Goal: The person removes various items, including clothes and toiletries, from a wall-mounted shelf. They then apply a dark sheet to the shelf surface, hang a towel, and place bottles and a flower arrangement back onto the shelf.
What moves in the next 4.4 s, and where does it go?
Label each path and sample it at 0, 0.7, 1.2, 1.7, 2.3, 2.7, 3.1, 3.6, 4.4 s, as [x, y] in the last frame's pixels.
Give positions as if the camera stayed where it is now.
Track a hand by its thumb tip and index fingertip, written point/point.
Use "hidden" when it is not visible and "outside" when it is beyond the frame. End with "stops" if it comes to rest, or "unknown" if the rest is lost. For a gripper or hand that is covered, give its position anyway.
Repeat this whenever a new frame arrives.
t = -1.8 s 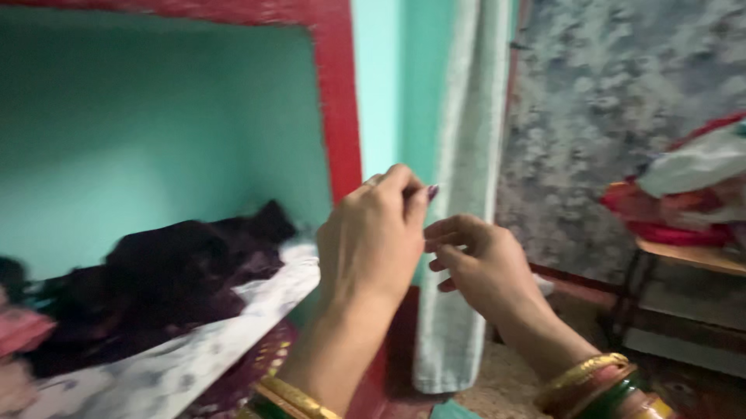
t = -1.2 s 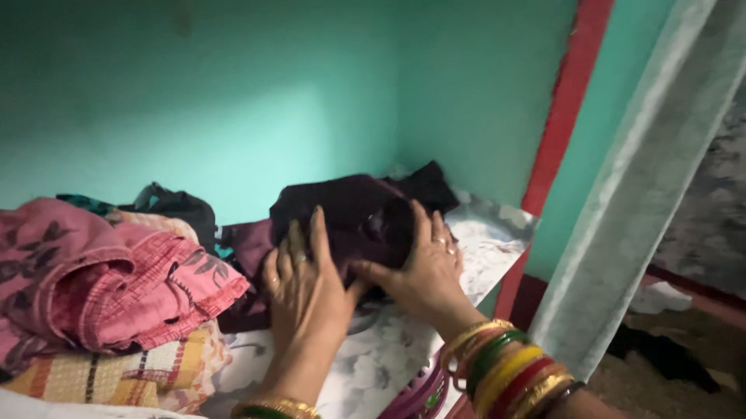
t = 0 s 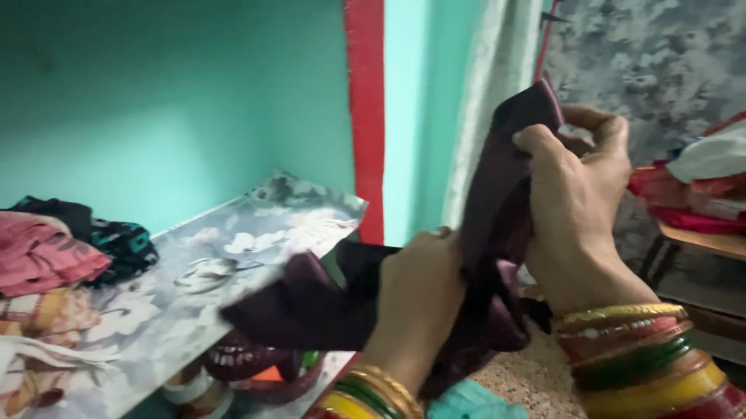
pink floral garment: [44, 254] [44, 254] [44, 254] outside outside [91, 195] [474, 319] outside hidden
left hand: [451, 256]/[460, 245] [553, 227]/[548, 216] [184, 245]/[188, 237] outside outside [12, 21]/outside [487, 93]/[406, 75] [643, 206]/[616, 194] [61, 239]/[49, 222]
right hand: [526, 134]/[562, 109] [556, 153]/[548, 128] [245, 202]/[240, 179] outside [53, 198]/[75, 220] [182, 195]/[183, 190] [517, 194]/[521, 175] [630, 191]/[615, 172] [182, 240]/[180, 233]

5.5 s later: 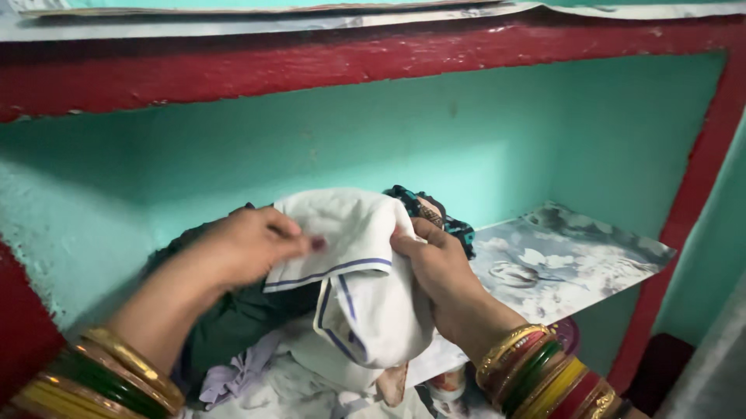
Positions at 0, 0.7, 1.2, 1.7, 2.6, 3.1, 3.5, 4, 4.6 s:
white cloth with blue stripes: [356, 268] [735, 338] outside hidden hidden hidden hidden hidden hidden
dark green garment: [239, 314] [239, 314] [239, 314] [239, 314] [371, 261] [565, 239] hidden outside hidden
left hand: [313, 249]/[292, 232] [609, 247]/[600, 224] outside outside [317, 244]/[326, 219] outside outside outside outside
right hand: [396, 236]/[384, 228] [654, 251]/[652, 227] outside outside [461, 257]/[460, 249] [602, 278]/[621, 237] outside outside outside

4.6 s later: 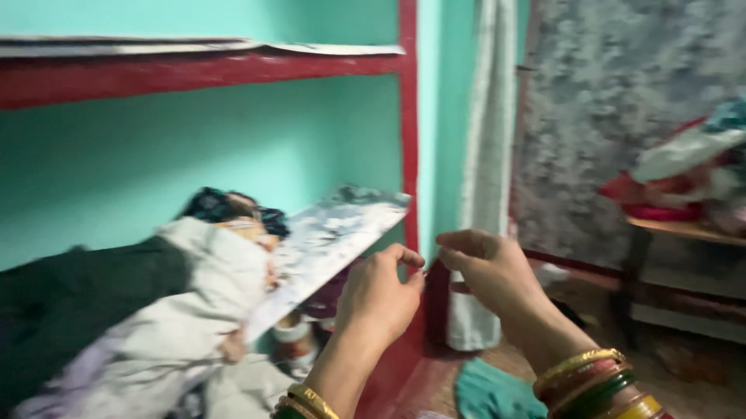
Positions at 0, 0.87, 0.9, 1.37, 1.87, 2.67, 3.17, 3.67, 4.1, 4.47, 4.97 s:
dark green cloth: [82, 303] [132, 289] [133, 288] [131, 252] [202, 274] [368, 258] [541, 272] [609, 328] [608, 353] [585, 377] [554, 412]
dark navy-purple garment: outside outside outside [40, 384] [181, 382] [340, 362] [492, 337] [533, 303] [544, 303] [554, 299] [541, 263]
left hand: [422, 274]/[414, 264] [130, 263]/[112, 275] [132, 259]/[115, 271] [188, 231]/[178, 236] [200, 377]/[163, 254] [346, 298]/[333, 271] [497, 254]/[491, 238] [522, 249]/[511, 238] [523, 234]/[512, 229] [546, 214]/[544, 206] [463, 260]/[458, 259]
right hand: [444, 251]/[439, 241] [197, 301]/[210, 284] [188, 303]/[210, 276] [198, 277]/[238, 233] [246, 295]/[249, 278] [397, 247]/[389, 266] [571, 231]/[553, 244] [625, 257]/[624, 263] [619, 282]/[618, 257] [580, 270]/[569, 251] [645, 219]/[636, 198]

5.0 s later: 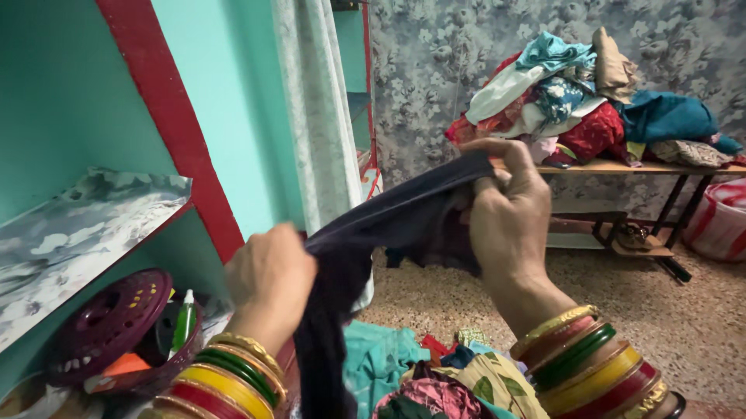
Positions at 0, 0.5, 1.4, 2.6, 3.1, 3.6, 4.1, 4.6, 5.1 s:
dark navy-purple garment: [367, 244] [397, 273] hidden hidden hidden hidden hidden hidden hidden
yellow plaid towel: hidden hidden hidden [139, 203] [310, 223] [382, 344] stops
left hand: [295, 248]/[292, 246] [377, 257]/[370, 196] outside [71, 298]/[53, 272] [250, 226]/[237, 210] [366, 152]/[370, 144] [225, 204]/[219, 189] outside outside
right hand: [477, 173]/[466, 148] [412, 179]/[488, 114] [65, 288]/[82, 249] [161, 169]/[171, 143] [346, 179]/[342, 138] [367, 158]/[384, 133] [250, 197]/[252, 160] [30, 310]/[24, 268] [58, 306]/[75, 296]

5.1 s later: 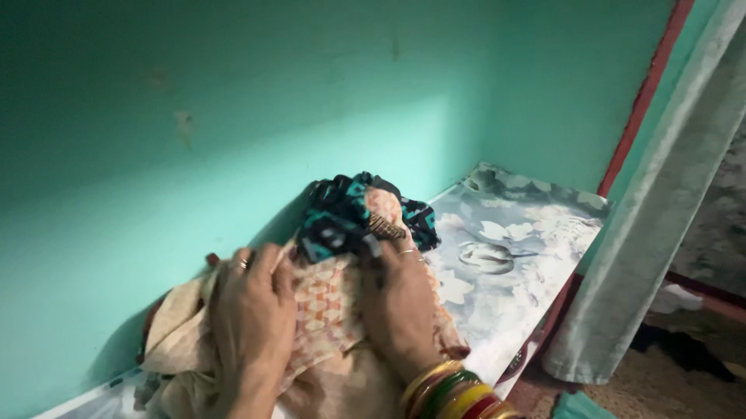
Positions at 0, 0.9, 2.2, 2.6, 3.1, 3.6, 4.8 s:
peach patterned cloth: [321, 320] [309, 266] [717, 376] outside outside stops
black and teal patterned cloth: [344, 215] [425, 277] outside outside outside stops
off-white garment: [297, 392] [297, 392] [297, 392] [297, 392] [297, 392] [297, 392] [401, 418]
left hand: [287, 260]/[280, 255] [297, 210]/[250, 171] outside outside outside [500, 418]/[495, 398] outside/[397, 417]
right hand: [367, 257]/[373, 248] [433, 287]/[432, 257] outside outside outside outside/[579, 413] outside

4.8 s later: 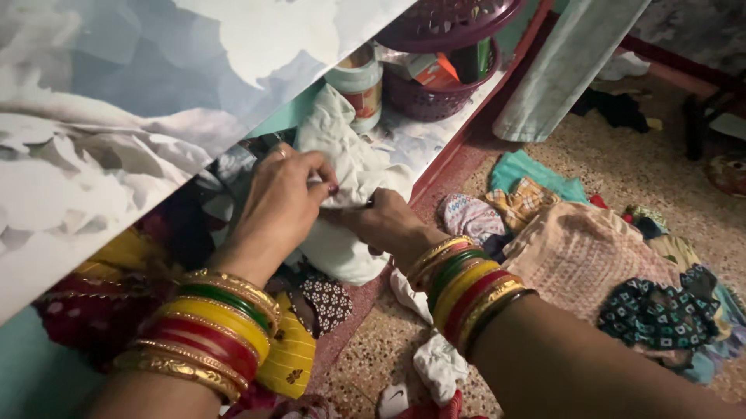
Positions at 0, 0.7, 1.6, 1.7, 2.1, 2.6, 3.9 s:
off-white garment: [350, 186] [570, 148] [678, 285] [658, 261] stops
purple basket lid: [449, 17] [449, 17] [449, 17] [449, 17] [431, 25] [468, 56] [482, 211]
purple basket of toiletries: [441, 79] [441, 79] [441, 79] [441, 79] [441, 79] [441, 79] [482, 42]
left hand: [327, 183]/[330, 164] [520, 124]/[506, 70] [660, 138]/[655, 109] [600, 110]/[595, 73] [396, 102]/[364, 45] [384, 127]/[365, 99] [452, 104]/[448, 65]
right hand: [326, 207]/[345, 196] outside outside outside [495, 87]/[498, 83] [497, 45]/[470, 48] [498, 115]/[481, 125]

